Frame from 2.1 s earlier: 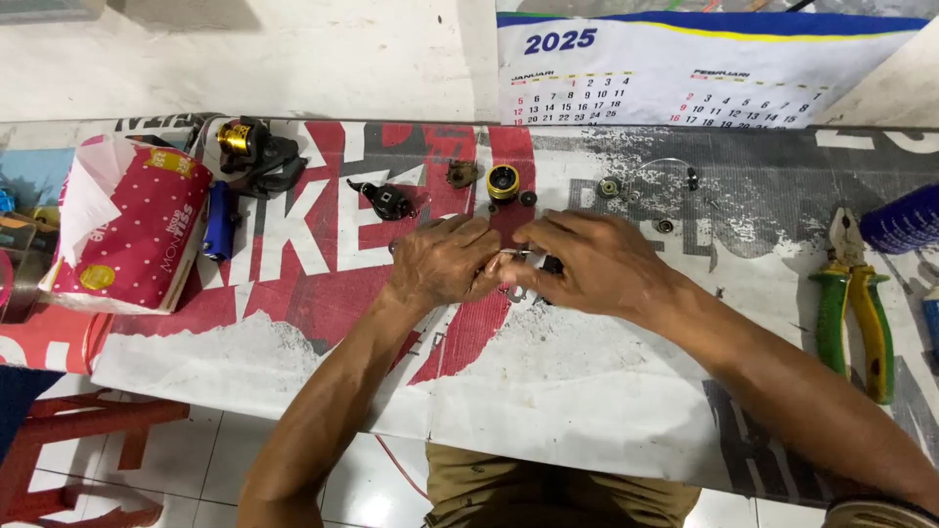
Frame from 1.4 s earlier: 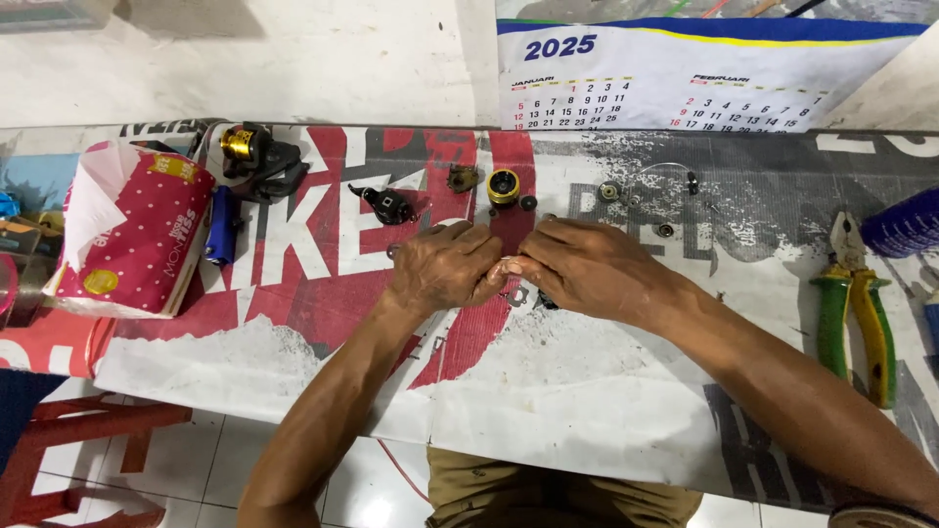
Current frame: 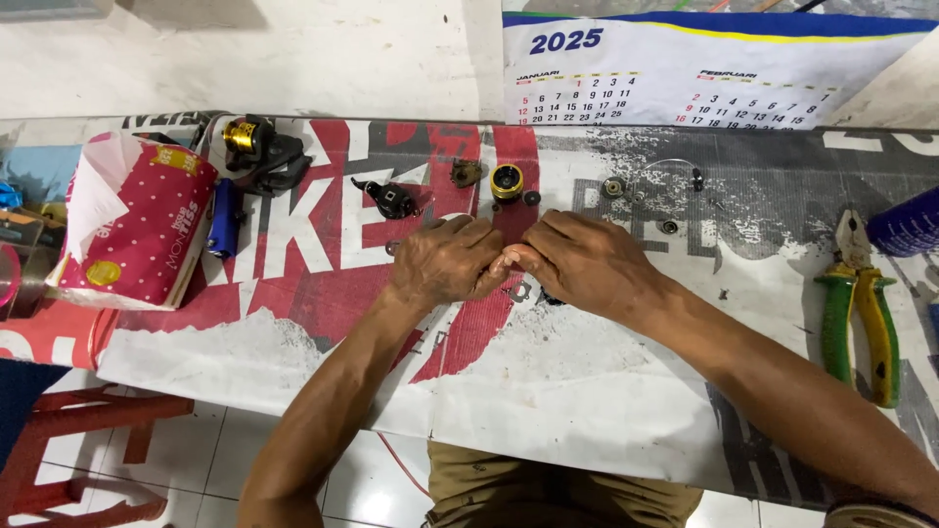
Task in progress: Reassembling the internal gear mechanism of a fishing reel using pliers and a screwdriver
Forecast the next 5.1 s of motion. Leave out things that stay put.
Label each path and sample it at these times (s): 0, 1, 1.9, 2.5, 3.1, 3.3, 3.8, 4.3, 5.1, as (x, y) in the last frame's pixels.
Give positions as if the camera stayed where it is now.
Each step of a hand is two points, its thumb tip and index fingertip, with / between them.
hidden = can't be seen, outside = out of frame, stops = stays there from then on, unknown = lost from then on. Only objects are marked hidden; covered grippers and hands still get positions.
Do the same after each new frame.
right hand: (512, 254)/(533, 252) (516, 247)/(518, 240) (524, 256)/(536, 247) (522, 241)/(514, 226) (518, 247)/(525, 242) (525, 243)/(510, 225) (523, 255)/(515, 233) (518, 242)/(543, 262) (516, 250)/(523, 240)

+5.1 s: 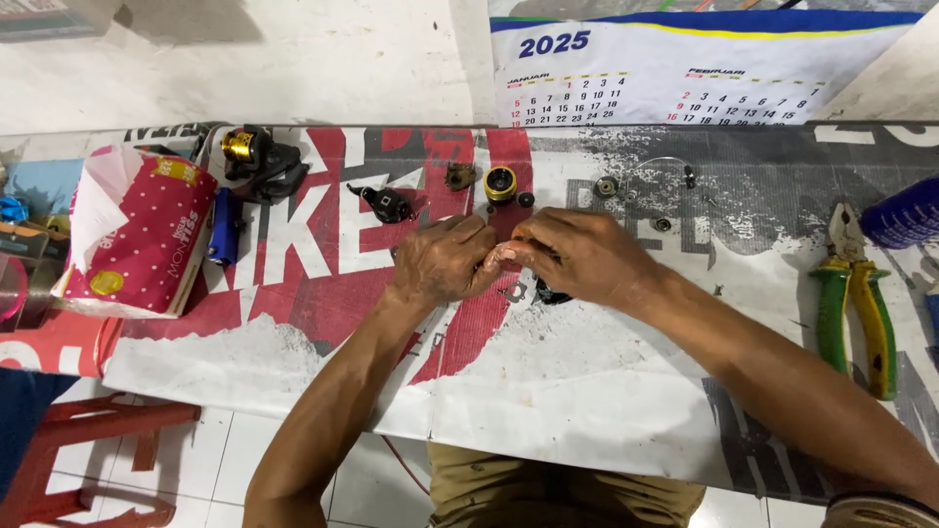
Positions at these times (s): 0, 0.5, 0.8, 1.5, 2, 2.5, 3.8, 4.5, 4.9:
right hand: (508, 251)/(516, 241) (513, 255)/(517, 246) (507, 266)/(505, 237) (512, 252)/(515, 245) (519, 249)/(509, 231) (513, 248)/(511, 232) (507, 254)/(502, 222) (511, 245)/(518, 249) (510, 253)/(503, 237)

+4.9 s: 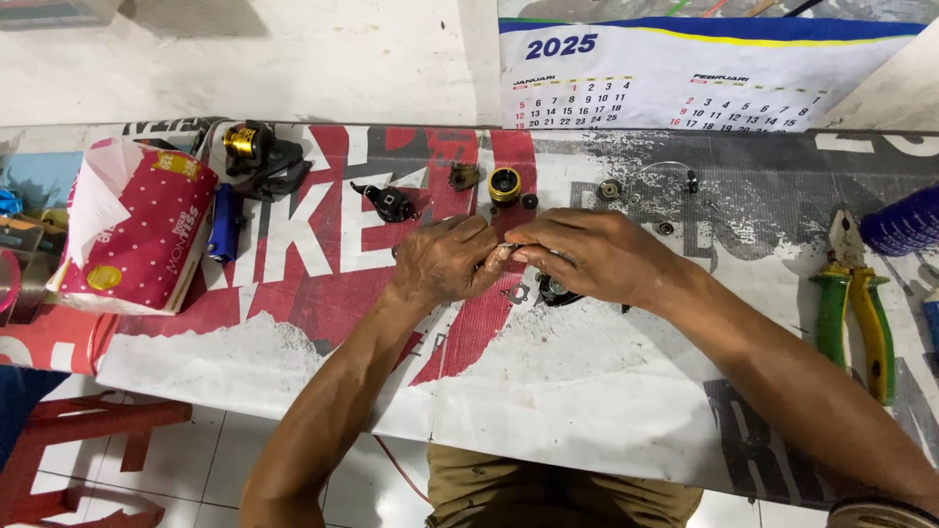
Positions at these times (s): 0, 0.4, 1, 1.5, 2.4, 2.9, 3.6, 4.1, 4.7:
right hand: (518, 253)/(511, 236) (514, 250)/(527, 251) (520, 262)/(516, 243) (520, 258)/(521, 250) (518, 257)/(514, 232) (520, 266)/(530, 254) (514, 261)/(503, 228) (510, 257)/(518, 251) (514, 258)/(508, 235)

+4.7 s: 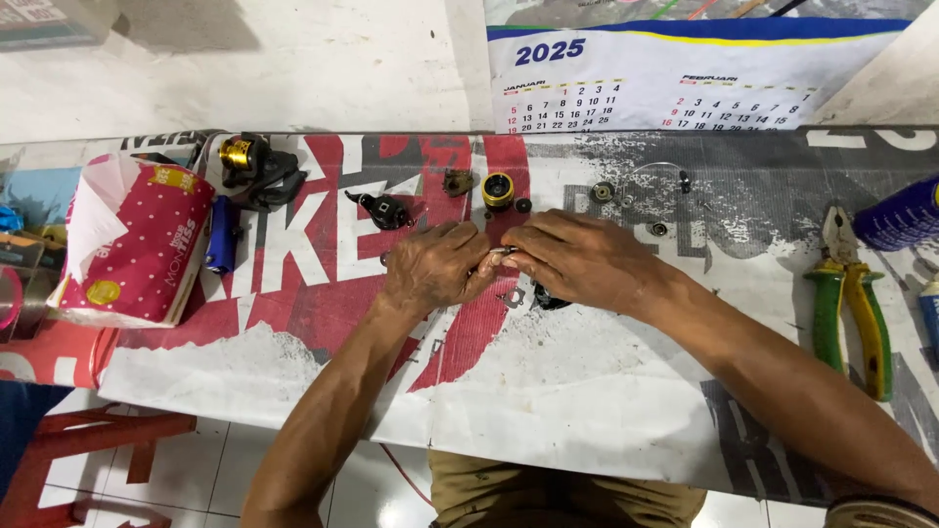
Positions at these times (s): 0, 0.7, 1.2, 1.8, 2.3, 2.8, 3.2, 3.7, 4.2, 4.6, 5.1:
right hand: (506, 263)/(500, 241) (509, 264)/(517, 249) (512, 261)/(514, 247) (509, 268)/(511, 253) (510, 259)/(507, 242) (508, 256)/(507, 246) (511, 258)/(500, 233) (507, 264)/(504, 238) (519, 249)/(504, 231) (518, 246)/(508, 237) (503, 276)/(512, 236)

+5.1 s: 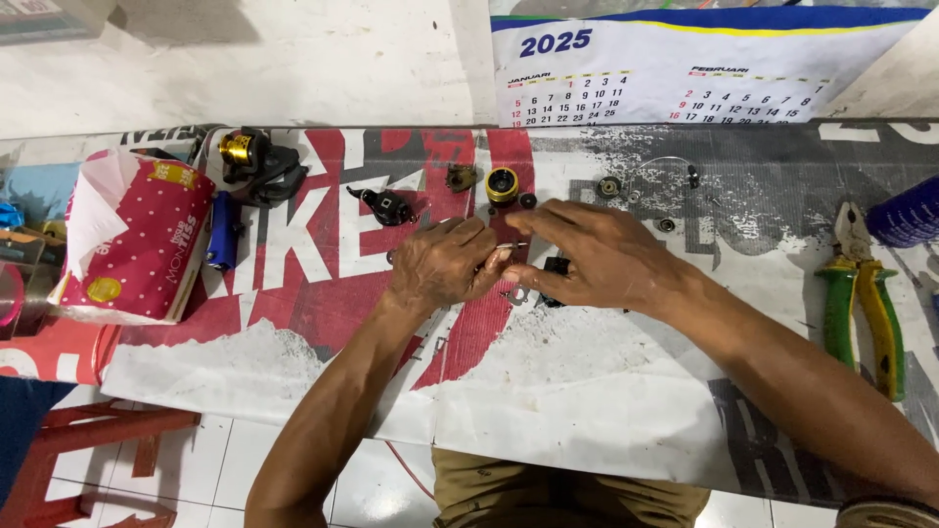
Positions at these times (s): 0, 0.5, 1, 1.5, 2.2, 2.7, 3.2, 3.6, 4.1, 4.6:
right hand: (507, 274)/(516, 232) (513, 262)/(524, 253) (516, 259)/(519, 244) (509, 274)/(509, 244) (508, 257)/(522, 257) (515, 261)/(501, 229) (515, 258)/(508, 242) (510, 269)/(518, 253) (509, 265)/(519, 261) (509, 261)/(512, 247)

